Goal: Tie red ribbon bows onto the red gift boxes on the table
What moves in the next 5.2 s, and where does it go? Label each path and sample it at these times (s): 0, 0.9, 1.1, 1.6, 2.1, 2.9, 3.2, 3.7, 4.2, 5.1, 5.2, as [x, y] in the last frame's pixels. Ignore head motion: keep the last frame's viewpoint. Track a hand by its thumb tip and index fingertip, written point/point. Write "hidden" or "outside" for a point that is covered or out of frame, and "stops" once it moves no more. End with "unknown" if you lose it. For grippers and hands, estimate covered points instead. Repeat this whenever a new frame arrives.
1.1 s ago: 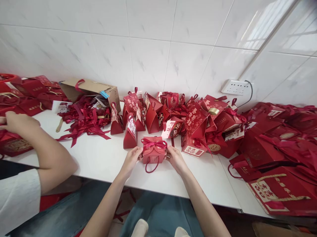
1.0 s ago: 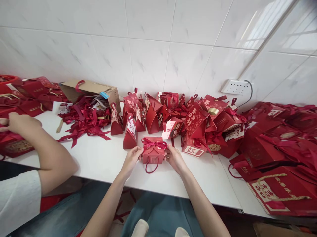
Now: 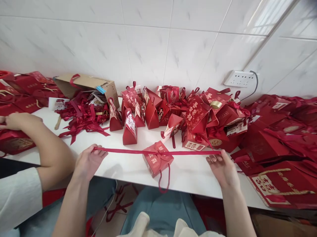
red gift box with cord handles: [158, 159] [170, 173] [169, 167] [168, 163] [169, 167] stops
red satin ribbon: [158, 153] [173, 148] [176, 161] [169, 159] [169, 162] [169, 162] [169, 164] [169, 163] [169, 164] [165, 165] [165, 165]
left hand: [97, 146]/[94, 149] [156, 108]/[165, 107] [129, 115]/[132, 114] [163, 161]/[158, 160] [158, 167]/[151, 169] [158, 165]/[150, 172] [156, 163]/[147, 170] [158, 163]/[151, 168] [156, 162]/[148, 166] [157, 168]/[153, 171] [157, 167]/[153, 170]
right hand: [223, 149]/[223, 157] [222, 113]/[204, 124] [252, 170]/[262, 202] [179, 162]/[179, 165] [177, 165]/[179, 159] [183, 163]/[184, 151] [186, 165]/[183, 161] [186, 158]/[194, 171] [186, 164]/[193, 176] [170, 160]/[164, 159] [170, 161]/[164, 160]

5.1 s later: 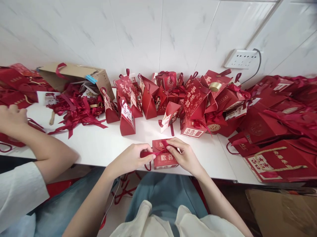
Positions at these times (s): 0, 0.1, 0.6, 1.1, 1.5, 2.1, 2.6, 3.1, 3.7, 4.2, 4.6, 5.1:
red satin ribbon: [162, 151] [163, 152] [162, 149] [162, 145] [163, 145] [163, 148] [165, 148] stops
left hand: [155, 155]/[151, 157] [154, 154]/[151, 157] [158, 144]/[160, 152] [164, 139]/[165, 141] [168, 143]/[163, 142] [162, 142]/[161, 143] [163, 149]/[163, 151] [167, 148]/[168, 153] [166, 145]/[167, 153] [156, 147]/[155, 153] [156, 150]/[156, 156] [157, 150]/[154, 157]
right hand: [167, 146]/[162, 146] [168, 147]/[161, 147] [165, 148]/[161, 146] [166, 148]/[162, 152] [165, 149]/[161, 154] [167, 149]/[162, 151] [170, 147]/[168, 147] [170, 144]/[168, 145] [170, 152]/[169, 152] [187, 150]/[179, 151] [178, 150]/[183, 162] [175, 152]/[181, 160]

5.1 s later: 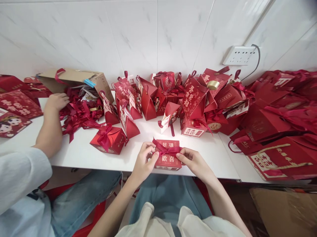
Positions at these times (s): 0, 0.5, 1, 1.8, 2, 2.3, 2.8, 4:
left hand: [157, 151]/[154, 158] [156, 150]/[151, 158] [152, 146]/[150, 152] [156, 154]/[169, 150] [156, 154]/[169, 150] [162, 151]/[168, 151] [167, 150]/[167, 152] [157, 148]/[152, 156]
right hand: [175, 153]/[182, 161] [180, 151]/[185, 158] [177, 139]/[178, 142] [161, 138]/[162, 141] [168, 130]/[169, 133] [181, 151]/[184, 160] [180, 133]/[182, 138] [179, 147]/[183, 155]

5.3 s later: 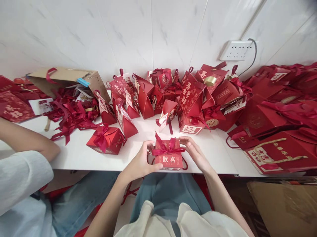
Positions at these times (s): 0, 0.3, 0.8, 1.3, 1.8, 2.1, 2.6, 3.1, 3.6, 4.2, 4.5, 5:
red gift box with cord handles: [168, 155] [164, 150] [168, 150] stops
left hand: [160, 164]/[153, 144] [137, 139]/[132, 132] [150, 144]/[150, 135] [158, 152]/[153, 155] [158, 163]/[155, 165] [161, 183]/[156, 184] [158, 143]/[156, 145] [158, 143]/[152, 152] [157, 144]/[151, 153] [158, 146]/[155, 154] [160, 147]/[157, 154] [159, 146]/[154, 152]
right hand: [187, 141]/[181, 141] [196, 148]/[189, 156] [188, 149]/[182, 149] [170, 157]/[169, 145] [162, 161]/[161, 141] [164, 161]/[161, 141] [182, 143]/[183, 151] [181, 144]/[185, 152] [180, 144]/[184, 153] [181, 145]/[185, 156] [182, 146]/[185, 157] [181, 146]/[184, 153]

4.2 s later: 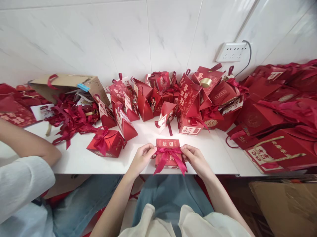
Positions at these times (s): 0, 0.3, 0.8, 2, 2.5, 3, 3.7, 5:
red gift box with cord handles: [168, 153] [168, 154] [168, 154] [168, 153] [169, 149] [171, 150] [172, 151] [176, 155]
red satin ribbon: [168, 151] [168, 152] [169, 152] [168, 151] [173, 152] [178, 156] [181, 158] [186, 164]
left hand: [158, 148]/[154, 155] [159, 148]/[157, 155] [158, 148]/[154, 153] [156, 146]/[154, 152] [170, 158]/[171, 160] [179, 169]/[182, 171] [186, 176]/[193, 178] [190, 184]/[190, 187]
right hand: [180, 147]/[184, 157] [181, 147]/[185, 158] [180, 147]/[183, 154] [177, 164]/[182, 139] [171, 162]/[183, 136] [173, 167]/[196, 139] [177, 168]/[198, 141] [180, 175]/[212, 146]

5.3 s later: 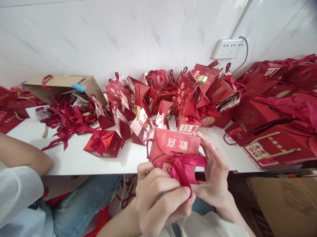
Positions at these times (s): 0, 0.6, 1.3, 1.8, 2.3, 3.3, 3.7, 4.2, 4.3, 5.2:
red gift box with cord handles: [174, 155] [174, 156] [179, 152] [179, 151] [181, 151] [181, 148] [179, 155] [181, 155] [182, 153] [182, 152]
red satin ribbon: [184, 165] [185, 165] [184, 161] [184, 160] [185, 160] [184, 158] [191, 165] [188, 168] [188, 168] [187, 164]
left hand: [188, 184]/[187, 187] [188, 185]/[188, 187] [178, 170]/[182, 170] [177, 169]/[182, 170] [180, 173]/[184, 173] [174, 178]/[179, 179] [196, 192]/[196, 194] [188, 183]/[188, 184] [186, 177]/[185, 179] [180, 169]/[184, 170]
right hand: [178, 176]/[211, 146] [179, 176]/[207, 149] [180, 172]/[211, 144] [180, 172]/[212, 145] [182, 170]/[213, 143] [183, 169]/[213, 142] [183, 177]/[220, 148] [184, 179]/[223, 154] [184, 178]/[224, 156] [186, 172]/[222, 159]

